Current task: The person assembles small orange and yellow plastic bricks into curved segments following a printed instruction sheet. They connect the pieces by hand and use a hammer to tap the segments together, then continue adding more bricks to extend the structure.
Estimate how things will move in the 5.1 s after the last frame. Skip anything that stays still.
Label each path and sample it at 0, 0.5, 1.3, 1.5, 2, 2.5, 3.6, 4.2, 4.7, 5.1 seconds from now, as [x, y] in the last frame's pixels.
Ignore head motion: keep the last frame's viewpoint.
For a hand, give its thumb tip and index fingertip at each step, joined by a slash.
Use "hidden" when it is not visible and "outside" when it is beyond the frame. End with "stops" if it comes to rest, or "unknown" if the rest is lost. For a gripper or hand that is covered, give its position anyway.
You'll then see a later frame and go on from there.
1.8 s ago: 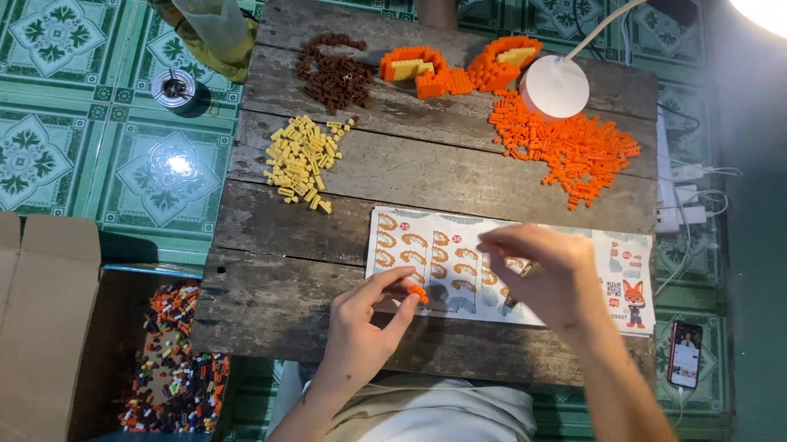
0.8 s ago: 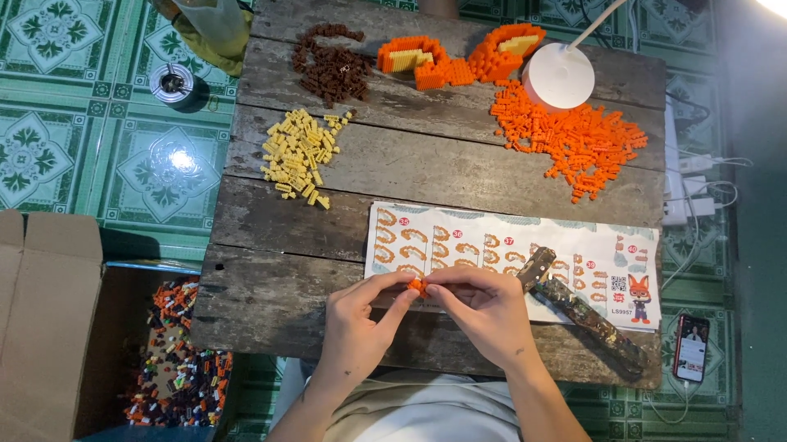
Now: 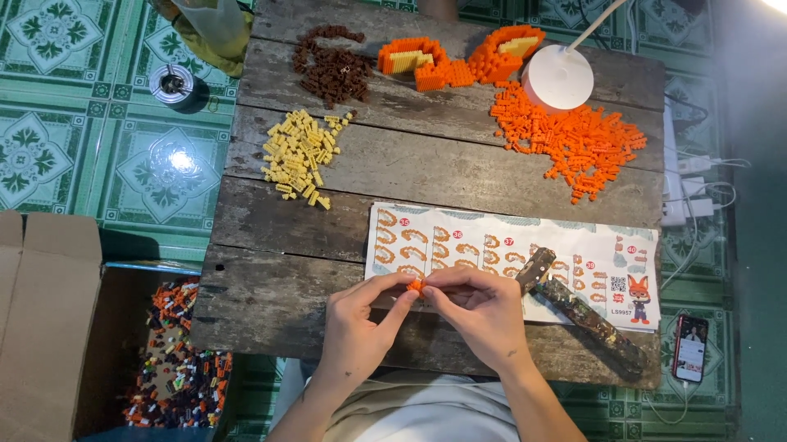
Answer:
curved orange brick segment: [416, 284] [419, 288] [404, 265] [405, 264] [420, 274] stops
small orange brick: hidden hidden hidden hidden [464, 263] [431, 279] [426, 279] [426, 279] hidden hidden
left hand: [413, 301]/[411, 279] [413, 300]/[416, 281] [404, 295]/[414, 263] [403, 299]/[420, 261] [416, 289]/[418, 264] stops
right hand: [429, 297]/[428, 285] [433, 300]/[428, 285] [529, 158]/[528, 149] [531, 166]/[527, 154] [466, 286]/[462, 272] [442, 293]/[440, 282] [437, 297]/[432, 283] [437, 300]/[430, 284] [508, 197]/[498, 183] [517, 155]/[515, 145]

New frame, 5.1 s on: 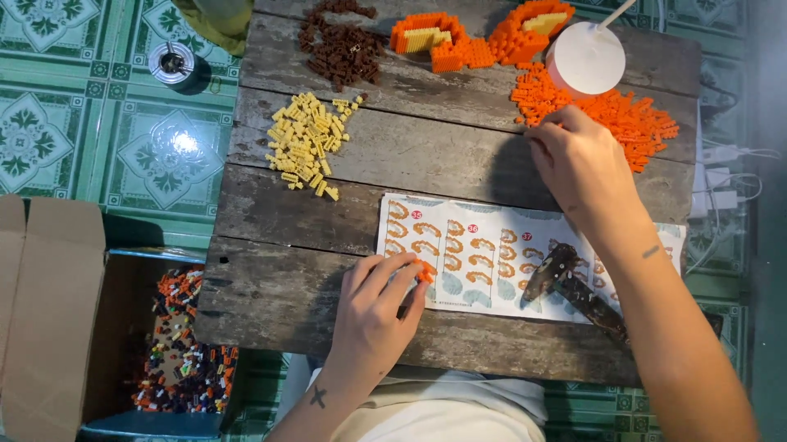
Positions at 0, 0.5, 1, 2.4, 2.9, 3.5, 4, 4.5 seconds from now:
right hand: [536, 148]/[534, 137] [494, 274]/[477, 265] [462, 295]/[453, 282] [444, 294]/[446, 286] [448, 295]/[443, 285] [580, 135]/[573, 124] [520, 222]/[517, 212] [457, 296]/[451, 287]

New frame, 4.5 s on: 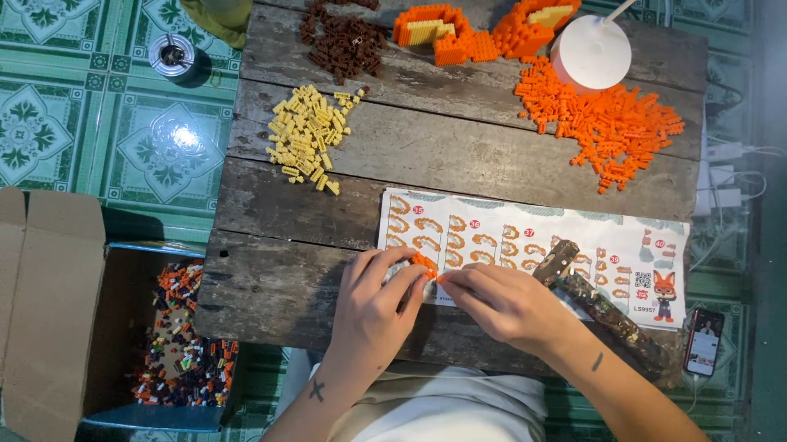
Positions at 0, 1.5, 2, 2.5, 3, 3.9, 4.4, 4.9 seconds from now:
right hand: [455, 294]/[450, 286] [452, 288]/[447, 282] [453, 289]/[446, 280] [461, 292]/[444, 275] [452, 290]/[444, 275] [591, 164]/[588, 152] [582, 143]/[591, 129] [515, 249]/[506, 230]

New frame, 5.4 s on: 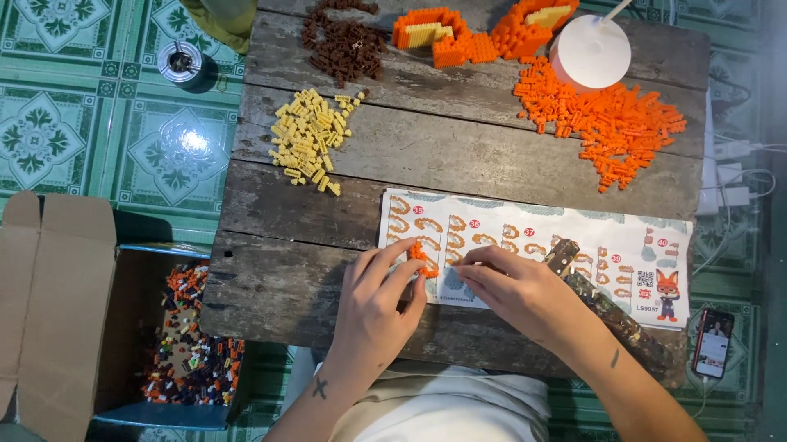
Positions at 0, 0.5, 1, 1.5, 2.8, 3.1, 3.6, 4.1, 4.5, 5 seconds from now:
small orange brick: [470, 254] [435, 270] [428, 271] [427, 270] hidden hidden hidden hidden hidden hidden
right hand: [468, 283]/[459, 271] [457, 279]/[447, 267] [448, 285]/[440, 271] [448, 286]/[438, 272] [485, 269]/[473, 260] [488, 283]/[475, 269] [462, 283]/[461, 279] [451, 290]/[450, 286] [450, 292]/[448, 284] [453, 296]/[445, 281]

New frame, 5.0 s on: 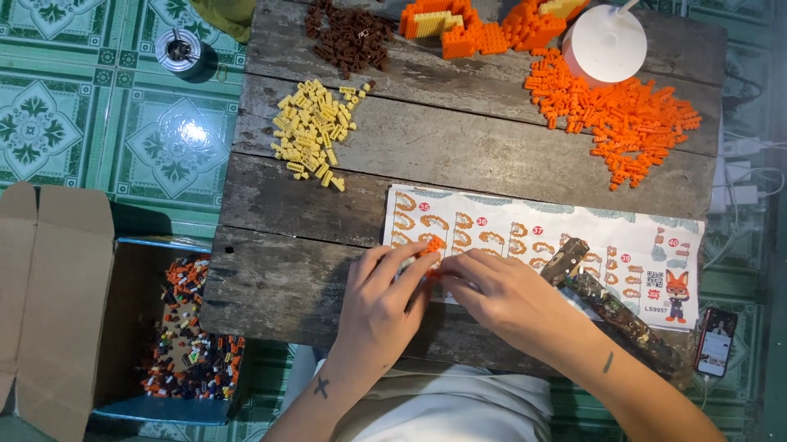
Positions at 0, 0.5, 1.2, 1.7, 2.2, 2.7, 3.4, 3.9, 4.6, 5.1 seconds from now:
curved orange brick segment: [433, 255] [433, 270] [428, 271] [432, 277] [433, 278] [432, 277] [426, 268] stops
small orange brick: hidden hidden hidden hidden hidden hidden hidden [533, 228] [483, 249] [447, 263]
left hand: [423, 289]/[434, 254] [439, 286]/[433, 261] [444, 289]/[441, 265] [449, 294]/[439, 262] [449, 292]/[438, 262] [446, 291]/[438, 262] [439, 287]/[438, 266] stops
right hand: [459, 296]/[451, 280] [535, 254]/[521, 233] [626, 143]/[626, 131] [618, 133]/[624, 125] [626, 126]/[627, 117] [620, 136]/[621, 122] [616, 139]/[627, 123] [539, 244]/[524, 221] [470, 277]/[459, 262] [461, 280]/[457, 270]

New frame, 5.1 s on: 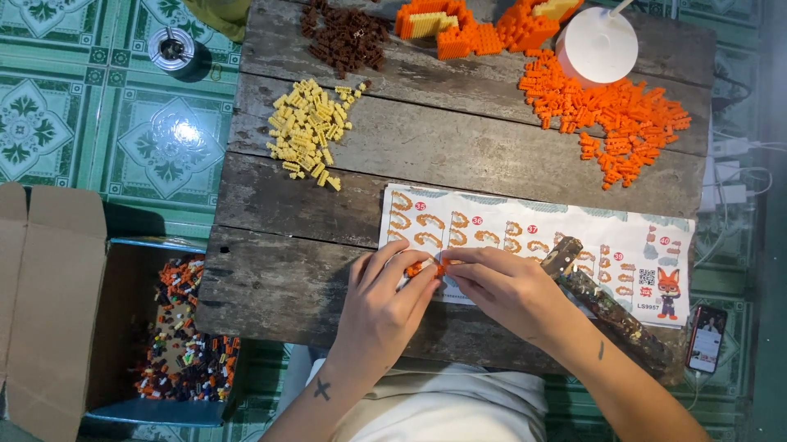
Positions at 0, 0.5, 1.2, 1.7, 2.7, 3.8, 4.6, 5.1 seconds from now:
curved orange brick segment: [422, 268] [423, 267] [423, 265] [441, 259] [483, 285] stops
worn hammer: [599, 301] [599, 301] [599, 301] [598, 295] [742, 380] stops
small orange brick: hidden hidden hidden hidden hidden [573, 148] [478, 168] [489, 169]
left hand: [433, 288]/[434, 267] [432, 287]/[434, 266] [429, 288]/[434, 263] [444, 283]/[445, 253] [478, 219]/[479, 199] [495, 171]/[508, 159] [467, 166]/[478, 150] [478, 166]/[486, 150]
right hand: [456, 281]/[453, 271] [455, 278]/[452, 268] [456, 284]/[447, 268] [569, 300]/[579, 255] [597, 160]/[590, 146] [577, 160]/[579, 147] [485, 171]/[486, 167] [497, 170]/[497, 173]

